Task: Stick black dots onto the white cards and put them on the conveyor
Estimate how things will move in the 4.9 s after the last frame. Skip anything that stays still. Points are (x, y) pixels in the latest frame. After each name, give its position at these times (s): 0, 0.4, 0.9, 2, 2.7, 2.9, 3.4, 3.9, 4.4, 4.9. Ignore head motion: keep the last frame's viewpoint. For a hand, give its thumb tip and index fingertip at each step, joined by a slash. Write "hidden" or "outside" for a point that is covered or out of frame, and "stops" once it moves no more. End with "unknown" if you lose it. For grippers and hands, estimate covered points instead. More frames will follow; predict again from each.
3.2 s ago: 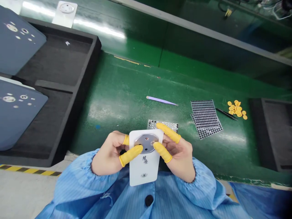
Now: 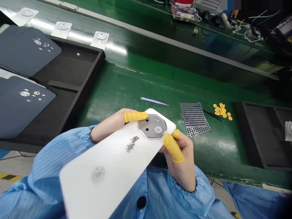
white card with round camera plate: (120, 159) (128, 148) (137, 144) (221, 144) stops
white card with round camera plate: (99, 40) (99, 40) (99, 40) (99, 40) (99, 40) (99, 40) (119, 26) (116, 33) (170, 114) (156, 113)
left hand: (151, 117)/(150, 128) (145, 125)/(145, 127) (149, 127)/(149, 125) (131, 138)/(132, 133) (142, 137)/(143, 135) (143, 139)/(146, 135) (126, 58)/(125, 59) (127, 25)/(123, 25) (159, 142)/(156, 126) (156, 145)/(151, 120)
right hand: (161, 140)/(156, 134) (152, 136)/(150, 132) (148, 131)/(150, 124) (147, 142)/(144, 134) (145, 136)/(139, 133) (144, 138)/(138, 133) (150, 130)/(147, 127) (155, 129)/(153, 125) (163, 121)/(163, 114) (161, 134)/(163, 121)

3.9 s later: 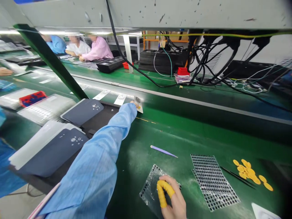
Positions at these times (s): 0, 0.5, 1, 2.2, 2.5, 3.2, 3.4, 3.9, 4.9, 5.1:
white card with round camera plate: (138, 106) (163, 192) (160, 193) (154, 186) (153, 182) (150, 187) (150, 188) (149, 185) (134, 157) (134, 156)
purple tweezers: (164, 151) (164, 151) (164, 151) (164, 151) (164, 151) (164, 151) (164, 151) (164, 151) (148, 157) (145, 157)
left hand: (145, 98)/(143, 97) (165, 213)/(163, 185) (162, 217)/(157, 178) outside/(155, 181) (159, 215)/(148, 173) (156, 190)/(155, 183) (155, 189)/(155, 185) (155, 189)/(153, 182) (132, 170)/(134, 162) (132, 169)/(131, 169)
right hand: (162, 189)/(160, 184) (170, 182)/(168, 175) (168, 200)/(168, 184) (160, 206)/(158, 184) (157, 203)/(154, 179) (159, 190)/(161, 180) (158, 189)/(160, 179) (157, 186)/(158, 180) (155, 162)/(146, 156) (152, 163)/(139, 159)

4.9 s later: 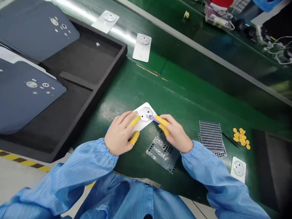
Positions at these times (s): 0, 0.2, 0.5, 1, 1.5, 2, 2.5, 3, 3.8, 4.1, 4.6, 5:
white card with round camera plate: (141, 119) (141, 119) (141, 118) (140, 118) (124, 134) (150, 156) (150, 155) (146, 151) (155, 160) (153, 161) (162, 173) (161, 173)
purple tweezers: (156, 120) (151, 119) (151, 120) (154, 119) (182, 117) stops
clear film sheet with black dots: (163, 152) (163, 152) (163, 152) (163, 152) (163, 152) (168, 144) (168, 144) (167, 143) (170, 146) stops
left hand: (137, 131)/(138, 123) (136, 130)/(134, 129) (136, 130)/(136, 128) (135, 131)/(140, 120) (130, 136)/(126, 121) (160, 155)/(160, 151) (152, 154)/(158, 153) (148, 150)/(155, 145) (153, 172)/(159, 160) (152, 168)/(156, 157) (169, 164)/(170, 149) (170, 161)/(166, 156)
right hand: (164, 126)/(155, 119) (160, 125)/(146, 122) (160, 126)/(148, 125) (159, 124)/(147, 120) (168, 146)/(170, 133) (170, 165)/(170, 155) (162, 157)/(161, 150) (165, 148)/(162, 145) (163, 163)/(157, 153) (159, 163)/(154, 150) (174, 151)/(186, 137) (171, 155)/(182, 141)

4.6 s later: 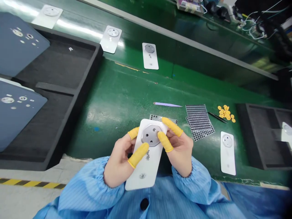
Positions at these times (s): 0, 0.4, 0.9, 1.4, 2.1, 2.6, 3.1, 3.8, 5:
white card with round camera plate: (147, 155) (147, 155) (128, 131) (129, 130) (131, 129) (132, 129) (132, 129) (129, 129) hidden
purple tweezers: (167, 105) (167, 105) (165, 102) (142, 118) (142, 117) (144, 120) (144, 120) (156, 101) (156, 101)
left hand: (151, 146)/(153, 133) (154, 143)/(151, 140) (130, 118)/(126, 111) (126, 133)/(124, 137) (127, 133)/(126, 132) (128, 132)/(128, 130) (128, 133)/(128, 131) (129, 131)/(129, 128) unknown
right hand: (159, 134)/(165, 120) (156, 139)/(163, 124) (165, 102)/(163, 100) (149, 121)/(136, 120) (147, 120)/(135, 116) (144, 122)/(138, 123) (144, 122)/(140, 122) (146, 116)/(142, 116) unknown

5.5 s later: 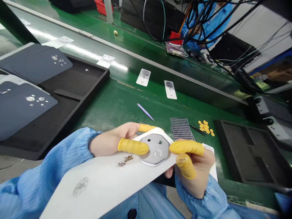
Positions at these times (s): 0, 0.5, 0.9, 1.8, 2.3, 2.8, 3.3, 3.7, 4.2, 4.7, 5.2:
white card with round camera plate: (114, 172) (207, 158) (201, 154) stops
white card with round camera plate: (170, 89) (170, 89) (170, 89) (103, 120) (129, 148) (129, 152) (129, 150) (130, 151) (135, 158) (139, 159) (141, 162)
clear film sheet with black dots: (143, 132) (143, 132) (143, 132) (148, 134) (149, 137) (150, 143) (148, 143) (148, 143) (153, 138) stops
left hand: (162, 151)/(174, 150) (150, 130)/(150, 122) (149, 124)/(147, 120) (122, 117)/(104, 99) (141, 138)/(142, 136) (136, 142)/(142, 138) (134, 140)/(140, 137) (136, 139)/(140, 138) (135, 144)/(134, 120) (133, 148)/(139, 127) (133, 149)/(139, 127)
right hand: (175, 160)/(175, 151) (216, 146)/(214, 145) (187, 110)/(192, 106) (141, 140)/(142, 132) (143, 150)/(143, 139) (145, 141)/(141, 135) (141, 138)/(139, 135) (143, 135)/(142, 134) (143, 135)/(136, 129) (138, 141)/(136, 131) (140, 142)/(138, 132)

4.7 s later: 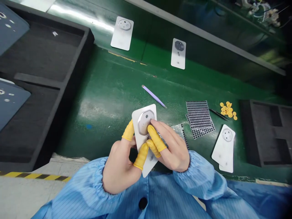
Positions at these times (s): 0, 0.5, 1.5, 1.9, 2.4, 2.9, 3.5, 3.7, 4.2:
white card with round camera plate: (146, 139) (148, 141) (130, 134) (134, 144) (144, 148) (134, 138) (148, 147) (150, 148) (149, 144)
clear film sheet with black dots: (178, 137) (178, 137) (178, 137) (175, 141) (173, 140) (175, 126) stops
left hand: (145, 152)/(150, 126) (145, 154)/(150, 128) (139, 125)/(130, 114) (147, 136)/(149, 128) (149, 142)/(157, 136) (142, 133)/(143, 119) (152, 150)/(156, 141) (152, 150)/(156, 143) (147, 147)/(154, 144)
right hand: (150, 144)/(146, 133) (154, 147)/(150, 135) (169, 139)/(174, 126) (169, 139)/(169, 133) (165, 141)/(159, 137) (167, 130)/(165, 128) (161, 149)/(151, 141) (158, 152)/(152, 141) (157, 152)/(151, 135)

